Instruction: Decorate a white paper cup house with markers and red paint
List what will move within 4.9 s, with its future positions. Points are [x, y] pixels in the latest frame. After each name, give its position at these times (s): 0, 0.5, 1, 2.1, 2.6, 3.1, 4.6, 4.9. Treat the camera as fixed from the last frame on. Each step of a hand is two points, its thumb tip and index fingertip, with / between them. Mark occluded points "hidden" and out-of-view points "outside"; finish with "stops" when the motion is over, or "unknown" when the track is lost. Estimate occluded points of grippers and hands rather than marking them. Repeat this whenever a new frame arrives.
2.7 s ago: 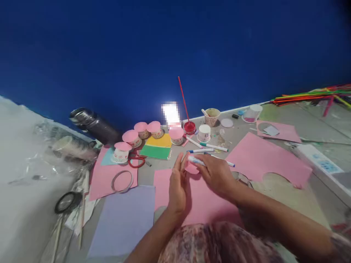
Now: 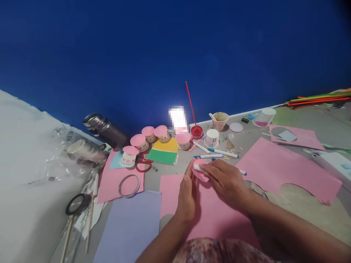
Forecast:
pink paper cone roof: [201, 172] [201, 172] [197, 179] [182, 171] [179, 174] [175, 175] [188, 178] [188, 178]
white and blue glue tube: [200, 168] [201, 166] [204, 170] [251, 129] [249, 135] [246, 141] [230, 138] [240, 131]
left hand: [184, 172]/[195, 159] [190, 171]/[194, 160] [198, 173]/[197, 165] [172, 161]/[188, 160] [171, 162]/[183, 163] [168, 164]/[178, 164] [220, 144]/[208, 130] unknown
right hand: [207, 172]/[199, 167] [205, 170]/[199, 165] [203, 170]/[195, 168] [241, 133]/[243, 129] [242, 137]/[243, 135] [236, 142]/[240, 131] [229, 144]/[229, 141] [238, 134]/[237, 133]

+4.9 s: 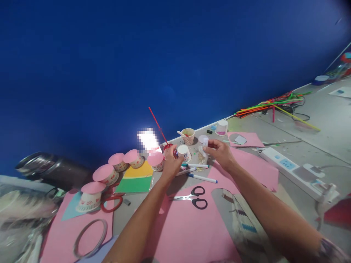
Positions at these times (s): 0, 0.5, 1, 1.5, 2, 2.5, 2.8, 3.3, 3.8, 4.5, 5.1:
decorated white paper cup: [184, 153] [184, 153] [175, 166] [180, 172] [172, 176] [191, 196] [190, 194] [196, 202] [201, 205] [193, 199] [186, 193]
white and blue glue tube: [205, 145] [204, 147] [198, 158] [201, 168] [196, 170] [197, 170] [199, 168] [198, 169] [199, 172] [200, 171] [203, 168]
right hand: [203, 148]/[203, 147] [201, 150]/[202, 149] [195, 164]/[196, 159] [197, 168]/[198, 170] [191, 171]/[192, 170] [193, 165]/[194, 168] [194, 162]/[198, 168] [192, 164]/[196, 169] [193, 168]/[199, 172] stops

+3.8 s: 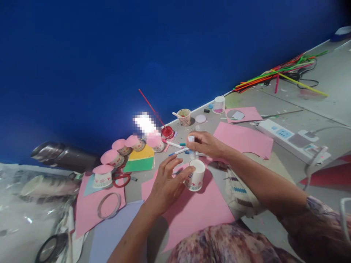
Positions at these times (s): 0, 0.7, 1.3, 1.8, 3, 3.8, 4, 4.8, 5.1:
decorated white paper cup: [195, 175] [189, 171] [181, 167] [182, 170] [173, 160] [179, 165] [181, 165] [178, 170] [178, 171]
white and blue glue tube: [192, 148] [192, 146] [195, 144] [191, 156] [190, 141] [189, 141] [188, 142] [188, 147] [188, 154]
left hand: [180, 175]/[193, 169] [177, 174]/[184, 164] [173, 173]/[172, 156] [171, 175]/[180, 158] [165, 166]/[167, 169] [170, 169]/[170, 175] [172, 169]/[171, 176] [167, 170]/[165, 167] [168, 170]/[167, 165]
right hand: [185, 144]/[192, 148] [186, 146]/[191, 147] [187, 144]/[192, 146] [189, 168]/[181, 160] [187, 136]/[187, 139] [184, 134]/[189, 140] [184, 135]/[188, 142] [185, 145]/[184, 146] [185, 156]/[183, 157]

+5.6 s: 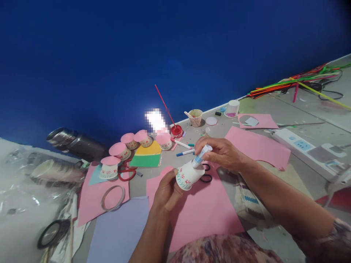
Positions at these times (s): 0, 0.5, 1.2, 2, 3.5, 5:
decorated white paper cup: [190, 174] [189, 173] [193, 177] [185, 170] [155, 163] [172, 174]
white and blue glue tube: [202, 155] [203, 145] [203, 152] [206, 142] [208, 126] hidden
left hand: [180, 169]/[178, 169] [179, 168]/[176, 169] [183, 170]/[179, 175] [175, 167]/[174, 164] [139, 166]/[137, 161] [163, 184]/[169, 188]
right hand: [200, 156]/[196, 156] [200, 140]/[199, 144] [197, 147]/[199, 151] [205, 134]/[202, 140] [207, 129]/[208, 130] [202, 138]/[202, 140]

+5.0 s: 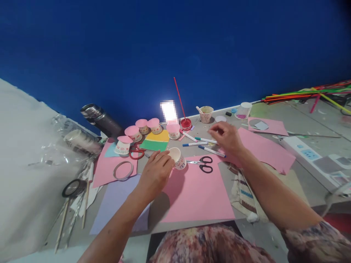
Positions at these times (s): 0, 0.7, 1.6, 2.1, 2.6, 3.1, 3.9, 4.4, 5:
decorated white paper cup: [177, 158] [188, 156] [189, 144] [187, 147] [184, 150] [181, 153] [178, 156] [177, 158] [177, 159]
left hand: [168, 164]/[173, 169] [182, 158]/[186, 169] [177, 169]/[173, 146] [175, 170]/[170, 147] [175, 164]/[170, 147] [168, 160]/[166, 166] [166, 153]/[175, 156] [164, 153]/[179, 154] [164, 152]/[179, 153]
right hand: [209, 131]/[209, 134] [189, 161]/[193, 166] [198, 140]/[201, 145] [195, 142]/[198, 147] [193, 147]/[194, 152] [191, 152]/[192, 158] [186, 160]/[186, 164] [182, 166]/[184, 169] [183, 168]/[185, 170]

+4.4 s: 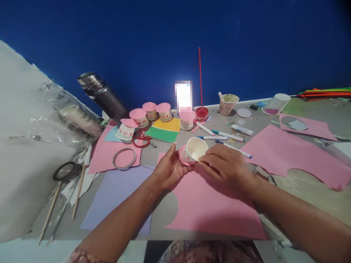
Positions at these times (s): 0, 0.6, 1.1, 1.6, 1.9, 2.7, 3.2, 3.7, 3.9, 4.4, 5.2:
decorated white paper cup: [194, 150] [192, 152] [192, 154] [191, 155] [192, 154] [203, 143] [198, 147] [198, 147] [197, 146] stops
pink paper cone roof: [184, 156] [182, 157] [180, 151] [179, 151] [180, 149] [188, 147] [183, 151] stops
left hand: [175, 143]/[192, 147] [174, 141]/[193, 145] [168, 139]/[184, 143] [168, 138]/[183, 145] [169, 139]/[184, 143] [189, 156]/[185, 140] [188, 151]/[185, 144] [188, 151]/[187, 147] [188, 150]/[183, 143] [187, 151]/[186, 143] [188, 153]/[187, 146]
right hand: [200, 162]/[202, 166] [201, 164]/[202, 167] [203, 163]/[200, 167] [198, 166]/[198, 169] [200, 164]/[199, 168] [214, 137]/[220, 147] [208, 142]/[212, 151] [208, 142]/[211, 153] [208, 143]/[213, 153] [208, 146]/[213, 157] [208, 147]/[212, 157]

